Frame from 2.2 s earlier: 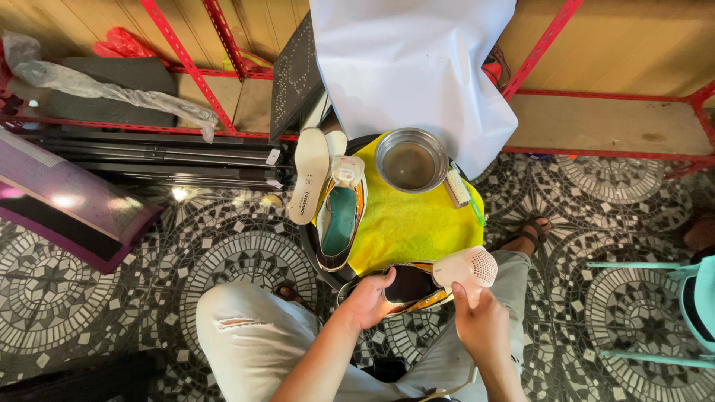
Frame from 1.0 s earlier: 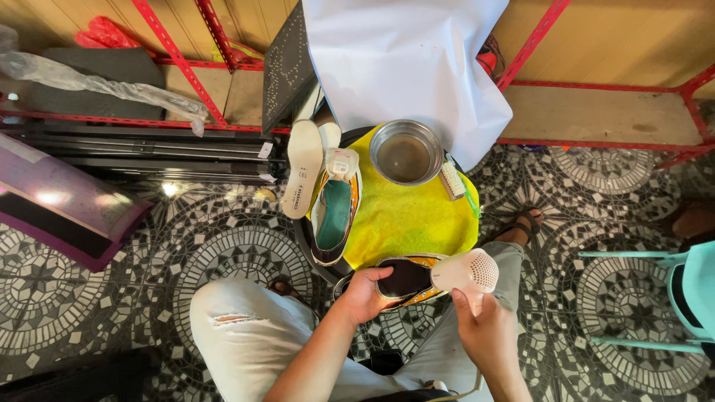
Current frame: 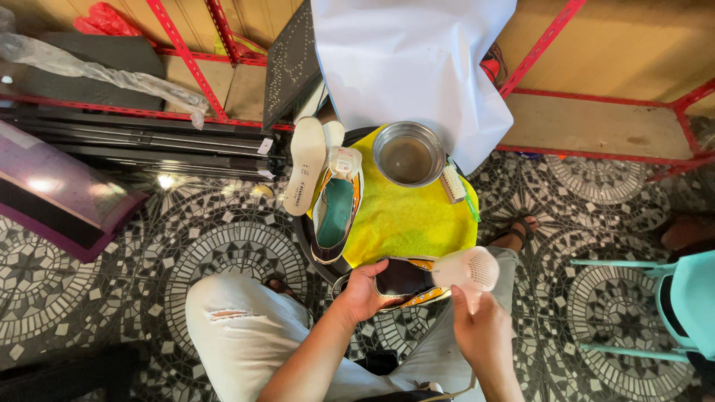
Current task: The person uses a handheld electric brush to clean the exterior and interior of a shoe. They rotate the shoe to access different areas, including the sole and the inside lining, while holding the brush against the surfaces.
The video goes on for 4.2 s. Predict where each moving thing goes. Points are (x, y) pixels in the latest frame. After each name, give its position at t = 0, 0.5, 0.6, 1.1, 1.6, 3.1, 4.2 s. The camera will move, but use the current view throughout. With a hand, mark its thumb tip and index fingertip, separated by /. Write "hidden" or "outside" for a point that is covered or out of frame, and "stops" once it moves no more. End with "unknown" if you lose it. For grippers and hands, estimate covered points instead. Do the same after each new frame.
black sneaker with orange flame pattern: (397, 284) (397, 282) (395, 281) (398, 268) (396, 273) stops
pale pink hair dryer: (468, 272) (479, 269) (459, 271) (480, 266) (479, 263) (469, 263) (453, 287)
left hand: (388, 263)/(402, 261) (386, 261)/(402, 259) (385, 260)/(404, 260) (376, 257)/(402, 254) (404, 270)/(412, 269) (383, 257)/(414, 264) (359, 256)/(417, 270)
right hand: (458, 290)/(475, 311) (462, 288)/(478, 307) (451, 291)/(472, 311) (465, 286)/(481, 306) (466, 282)/(479, 301) (458, 284)/(468, 310) (445, 310)/(455, 326)

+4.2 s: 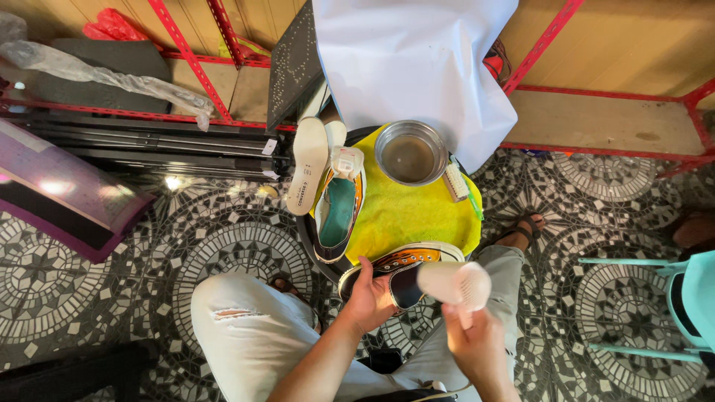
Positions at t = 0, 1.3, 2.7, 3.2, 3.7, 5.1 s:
pale pink hair dryer: (456, 286) (444, 279) (461, 293) (442, 306) (485, 291) (461, 294)
right hand: (448, 309)/(458, 325) (434, 306)/(446, 307) (449, 317)/(462, 331) (441, 327)/(453, 337) (468, 312)/(476, 339) (456, 313)/(463, 338)

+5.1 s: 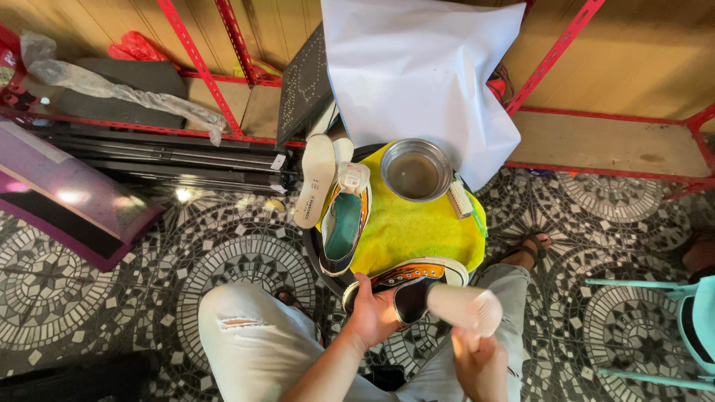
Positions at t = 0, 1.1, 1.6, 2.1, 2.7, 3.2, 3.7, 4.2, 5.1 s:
pale pink hair dryer: (466, 309) (440, 309) (443, 299) (475, 292) (463, 310) (470, 315) (448, 327) (469, 312) (483, 305)
right hand: (461, 328)/(467, 354) (435, 329)/(440, 342) (438, 319)/(446, 333) (458, 312)/(469, 339) (452, 330)/(465, 348) (452, 339)/(464, 351) (441, 347)/(460, 364) (460, 330)/(466, 355) (470, 322)/(466, 355)

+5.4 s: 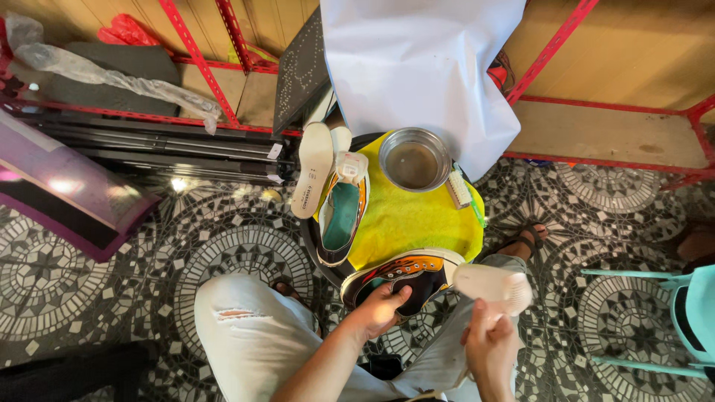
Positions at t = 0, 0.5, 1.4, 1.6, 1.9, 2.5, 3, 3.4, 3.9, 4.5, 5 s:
pale pink hair dryer: (493, 288) (464, 293) (469, 286) (460, 292) (440, 305) (445, 299) (451, 291) (469, 286) (448, 304) (488, 298) (466, 303)
left hand: (409, 288)/(417, 284) (407, 303)/(419, 278) (370, 264)/(424, 276) (361, 262)/(422, 272) (358, 262)/(422, 273) (354, 263)/(421, 273) stops
right hand: (476, 303)/(468, 329) (459, 310)/(464, 338) (454, 308)/(457, 332) (451, 313)/(457, 333) (436, 325)/(450, 339) (436, 322)/(448, 326) (442, 313)/(450, 323) (452, 308)/(459, 325) (443, 327)/(456, 343) (471, 318)/(465, 353) (457, 322)/(456, 352)

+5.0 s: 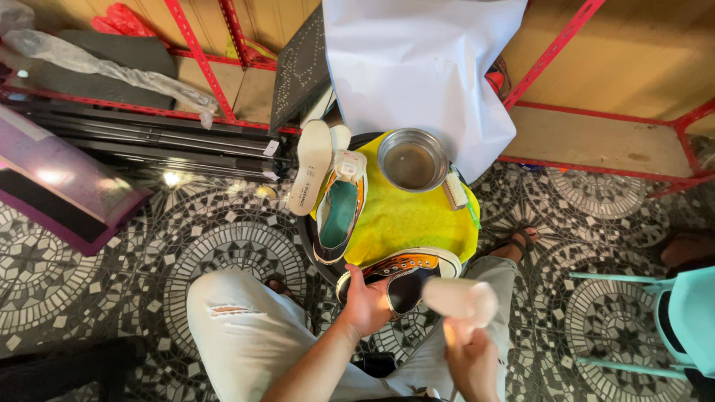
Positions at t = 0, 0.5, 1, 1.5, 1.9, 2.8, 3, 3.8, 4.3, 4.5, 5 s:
pale pink hair dryer: (461, 301) (460, 297) (487, 283) (458, 288) (463, 288) (475, 288) (475, 287) (458, 288) (458, 287) (456, 289) (443, 292)
right hand: (453, 319)/(450, 349) (455, 314)/(451, 346) (471, 298)/(467, 322) (454, 306)/(462, 331) (456, 304)/(464, 329) (462, 305)/(470, 326) (462, 304)/(471, 328) (446, 303)/(452, 321) (446, 302)/(454, 322) (444, 304)/(450, 320) (433, 310)/(440, 319)

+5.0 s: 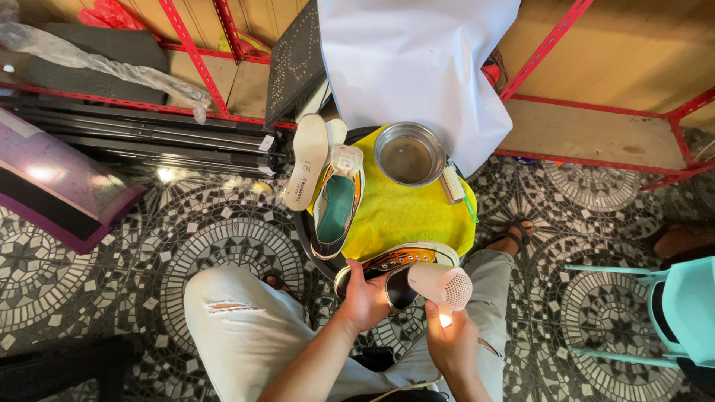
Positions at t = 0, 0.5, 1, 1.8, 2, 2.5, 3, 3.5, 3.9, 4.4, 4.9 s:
pale pink hair dryer: (441, 286) (431, 289) (428, 293) (419, 297) (419, 297) (418, 304) (419, 303) (430, 306) (427, 306) (433, 306) (429, 298)
right hand: (432, 304)/(438, 313) (422, 310)/(427, 315) (418, 313)/(419, 311) (412, 318)/(412, 320) (412, 317)/(413, 324) (413, 326)/(418, 327) (413, 326)/(415, 323) (422, 326)/(433, 337) (419, 327)/(430, 340) (428, 326)/(437, 350) (425, 318)/(431, 335)

